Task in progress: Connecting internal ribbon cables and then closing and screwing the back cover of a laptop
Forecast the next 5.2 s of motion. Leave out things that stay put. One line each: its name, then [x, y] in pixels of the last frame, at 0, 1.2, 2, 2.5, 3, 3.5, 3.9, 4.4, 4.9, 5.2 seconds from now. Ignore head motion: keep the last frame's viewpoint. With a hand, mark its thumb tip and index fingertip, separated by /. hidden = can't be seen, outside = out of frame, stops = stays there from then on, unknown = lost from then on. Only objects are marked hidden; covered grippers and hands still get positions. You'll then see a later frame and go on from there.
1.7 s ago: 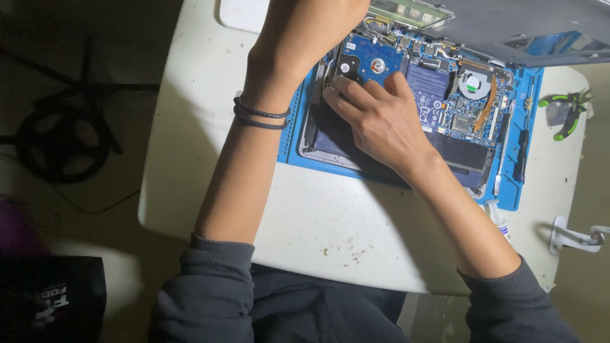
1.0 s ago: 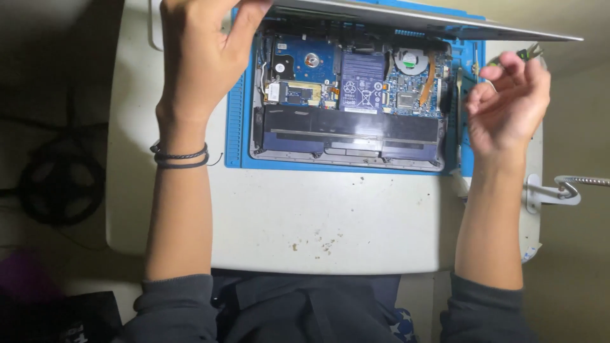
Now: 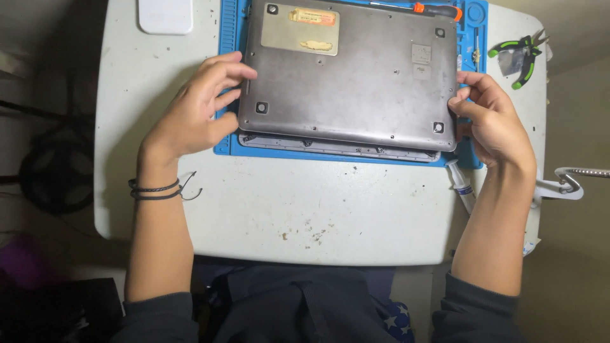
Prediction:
grey laptop back cover: [349, 74] [348, 85] [356, 85] [361, 78] [360, 73] stops
left hand: [227, 118]/[254, 79] [266, 59]/[239, 29] [263, 19]/[258, 21] outside/[248, 4] outside outside outside outside outside outside
right hand: [453, 100]/[455, 79] [441, 99]/[447, 77] [450, 87]/[455, 83] [490, 46]/[459, 34] [509, 20]/[496, 47] [519, 9]/[500, 36] [492, 15]/[499, 22] [493, 4]/[495, 22] [509, 18]/[490, 3] [500, 17]/[482, 6]

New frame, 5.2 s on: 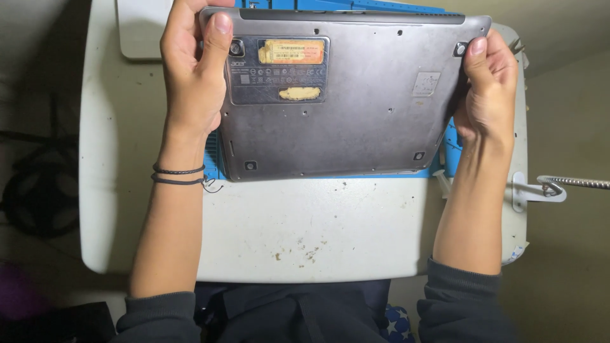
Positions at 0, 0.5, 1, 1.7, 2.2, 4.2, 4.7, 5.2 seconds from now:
grey laptop back cover: [341, 93] [338, 97] [338, 98] [342, 97] [335, 93] [335, 106] stops
black and white toothbrush: hidden hidden hidden hidden hidden [422, 110] [424, 92] [424, 92]
left hand: [222, 16]/[231, 3] [226, 18]/[234, 8] [223, 17]/[234, 9] [216, 21]/[230, 8] [207, 27]/outside [236, 61]/[242, 68] unknown
right hand: [474, 40]/[458, 27] [470, 55]/[469, 29] [465, 66]/[471, 22] [472, 47]/[451, 47] [492, 68]/[456, 60] [418, 77]/[422, 88] [412, 84]/[420, 99] [400, 91]/[421, 79]

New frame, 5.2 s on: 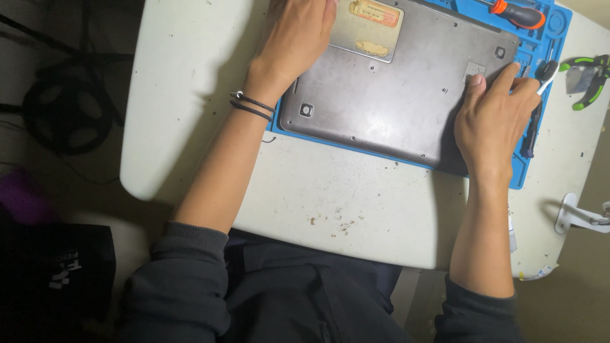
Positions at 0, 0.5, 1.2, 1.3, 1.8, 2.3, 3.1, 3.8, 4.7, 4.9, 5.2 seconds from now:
right hand: [482, 78]/[509, 69] [393, 56]/[413, 13] [482, 51]/[491, 24] [487, 54]/[496, 29] [503, 75]/[506, 67] [505, 80]/[509, 87] [466, 142]/[509, 93] [500, 136]/[512, 110] [509, 112]/[505, 114] [488, 108]/[497, 112] [486, 107]/[493, 116]

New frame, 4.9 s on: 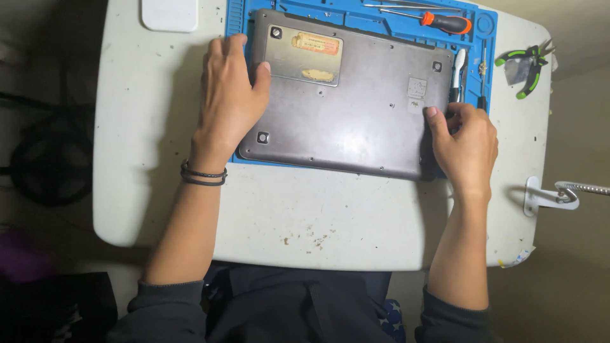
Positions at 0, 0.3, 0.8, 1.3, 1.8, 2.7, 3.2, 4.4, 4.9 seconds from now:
thin black-handled screwdriver: [482, 84] [482, 84] [500, 84] [501, 71] [302, 64] [330, 80] [336, 84] [361, 82] [366, 80]
left hand: [260, 65]/[244, 43] [277, 70]/[254, 41] [283, 74]/[263, 49] [288, 80]/[274, 35] [291, 70]/[287, 33] [300, 67]/[304, 81] [313, 70]/[316, 82] [299, 72]/[303, 79] [311, 79]/[310, 63]
right hand: [435, 109]/[447, 111] [434, 109]/[445, 116] [489, 111]/[495, 104] [509, 109]/[512, 107] [376, 84]/[370, 82] [374, 90]/[369, 96] [380, 96]/[375, 102] [435, 110]/[410, 95] [436, 122]/[415, 96]

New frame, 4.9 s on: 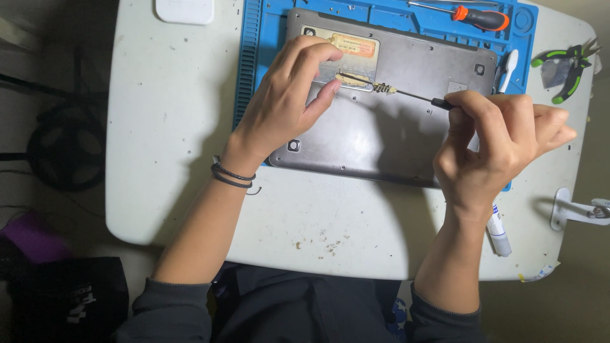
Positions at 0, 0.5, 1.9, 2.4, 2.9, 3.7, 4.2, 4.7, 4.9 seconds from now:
thin black-handled screwdriver: [413, 95] [414, 99] [392, 94] [375, 89] [371, 91] [379, 85] [383, 91] [383, 90] [378, 89]
left hand: [334, 79]/[335, 63] [335, 79]/[333, 83] [336, 105]/[339, 87] [335, 109]/[339, 89] [338, 110]/[339, 89] [336, 111]/[337, 89] [332, 105]/[315, 44] [337, 114]/[304, 38] [333, 113]/[304, 35]
right hand: [469, 131]/[449, 101] [471, 122]/[449, 104] [484, 86]/[434, 91] [451, 70]/[431, 96] [439, 65]/[434, 100] [444, 69]/[432, 83] [455, 79]/[442, 95] [448, 70]/[444, 98] [436, 76]/[436, 100]

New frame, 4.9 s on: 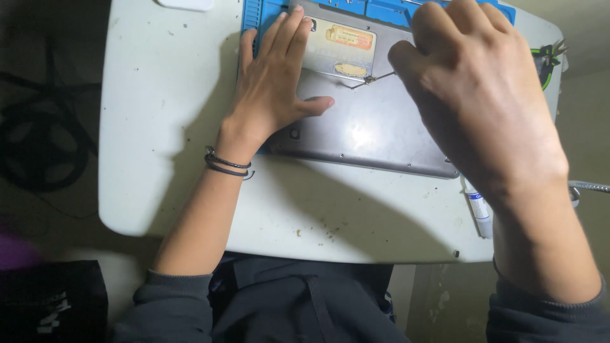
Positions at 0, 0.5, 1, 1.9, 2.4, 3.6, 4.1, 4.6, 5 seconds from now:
thin black-handled screwdriver: [384, 76] [382, 77] [387, 80] [424, 102] [417, 109] [430, 94] [421, 100] [411, 89] [421, 80]
left hand: [333, 104]/[307, 26] [339, 110]/[311, 24] [343, 118]/[308, 24] [339, 108]/[329, 31] [332, 115]/[339, 87] [342, 96]/[326, 10] [340, 103]/[325, 13] [340, 103]/[323, 14] [341, 105]/[353, 56]
right hand: [438, 64]/[439, 86] [437, 63]/[438, 85] [443, 64]/[445, 91] [462, 97]/[460, 112] [448, 103]/[443, 118] [464, 105]/[459, 111] [457, 101]/[457, 106] [486, 82]/[450, 94] [470, 65]/[469, 81]

